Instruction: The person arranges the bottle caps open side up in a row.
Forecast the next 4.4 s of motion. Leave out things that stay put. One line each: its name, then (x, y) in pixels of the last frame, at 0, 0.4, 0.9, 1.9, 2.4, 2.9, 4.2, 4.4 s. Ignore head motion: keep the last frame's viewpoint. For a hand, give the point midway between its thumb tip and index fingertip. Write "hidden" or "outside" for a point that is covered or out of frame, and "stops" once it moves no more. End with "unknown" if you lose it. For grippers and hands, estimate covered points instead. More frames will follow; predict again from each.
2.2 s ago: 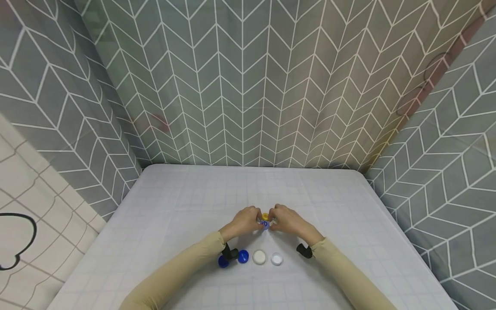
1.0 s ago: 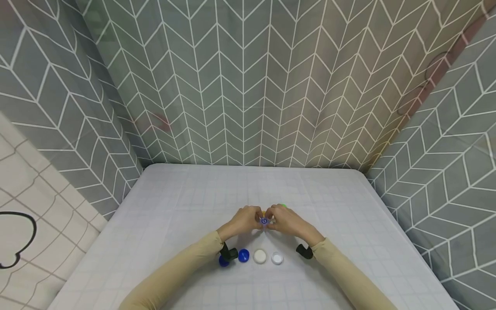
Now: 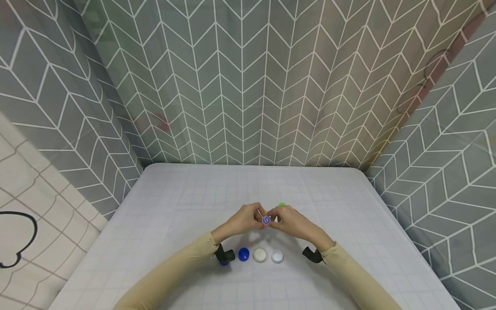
translucent blue bottle cap: (267, 220) (268, 218) (267, 214) (266, 214) (273, 218) (286, 229) (290, 253) (290, 253)
left hand: (264, 225) (265, 222) (265, 220) (264, 218) (270, 222) (284, 234) (287, 258) (287, 260)
right hand: (266, 225) (266, 221) (267, 218) (265, 216) (272, 222) (287, 233) (292, 258) (291, 258)

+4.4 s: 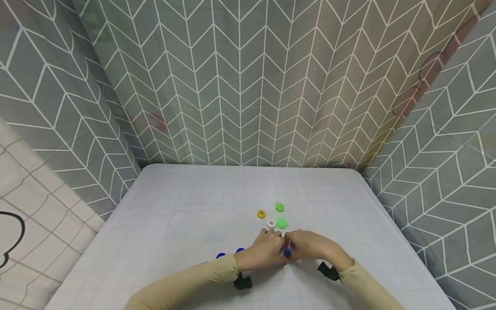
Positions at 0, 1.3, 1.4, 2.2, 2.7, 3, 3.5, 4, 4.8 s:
left hand: (284, 260) (263, 221) (261, 219) (255, 211) (254, 215) (256, 217) stops
right hand: (288, 258) (271, 217) (271, 215) (263, 208) (260, 213) stops

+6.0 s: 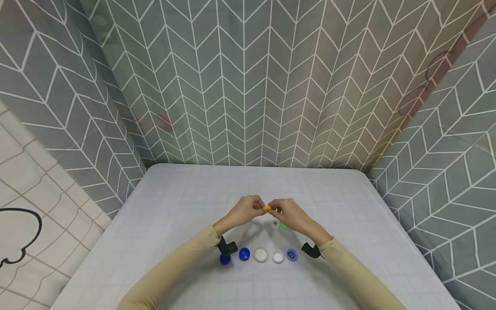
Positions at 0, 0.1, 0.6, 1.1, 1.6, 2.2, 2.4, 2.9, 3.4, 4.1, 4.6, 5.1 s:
yellow bottle cap: (267, 208) (267, 206) (267, 207) (265, 211) (271, 214) (296, 227) (305, 235) (311, 243) (310, 249) stops
left hand: (264, 213) (265, 211) (265, 210) (264, 215) (269, 218) (293, 232) (302, 240) (308, 249) (305, 255) (305, 254) (296, 240) (287, 229)
right hand: (266, 213) (267, 211) (267, 210) (265, 213) (271, 218) (298, 232) (307, 239) (314, 247) (312, 254) (308, 251) (298, 237) (294, 227)

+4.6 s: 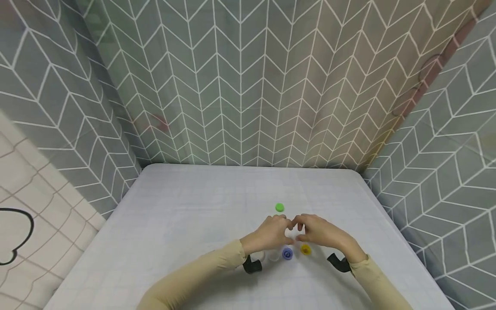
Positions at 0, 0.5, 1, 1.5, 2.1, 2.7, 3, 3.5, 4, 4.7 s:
left hand: (292, 240) (284, 229) (276, 218) (269, 208) (264, 208) (265, 213) (266, 216) (266, 224) (266, 226) (266, 221)
right hand: (294, 237) (290, 226) (288, 216) (280, 204) (271, 206) (268, 213) (268, 215) (271, 226) (271, 226) (270, 221)

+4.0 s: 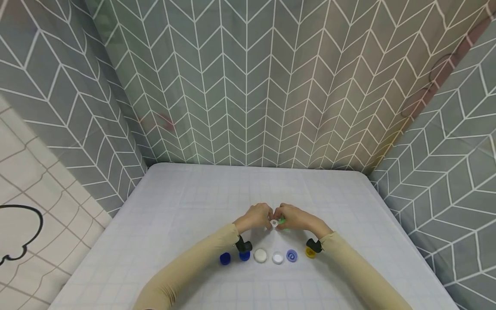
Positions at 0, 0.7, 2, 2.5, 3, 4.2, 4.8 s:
small white bottle cap: (274, 223) (274, 217) (273, 214) (271, 211) (271, 211) (280, 215) (300, 227)
left hand: (271, 228) (271, 222) (270, 220) (268, 216) (268, 213) (278, 218) (298, 231)
right hand: (275, 228) (274, 222) (272, 219) (271, 215) (270, 213) (279, 219) (301, 231)

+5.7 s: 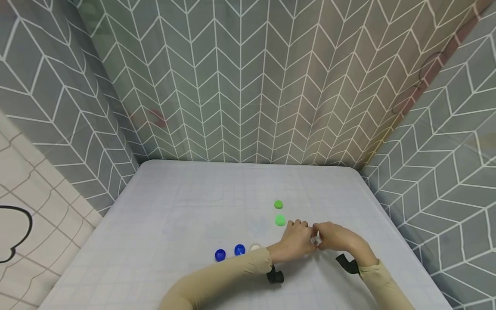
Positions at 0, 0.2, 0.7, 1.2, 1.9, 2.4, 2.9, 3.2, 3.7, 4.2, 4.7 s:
left hand: (312, 248) (312, 249) (313, 248) (312, 250) (293, 227) (281, 217) (277, 220) (277, 224) stops
right hand: (318, 247) (318, 249) (318, 248) (315, 248) (295, 223) (287, 216) (281, 220) (280, 223) (281, 225) (280, 224) (280, 221)

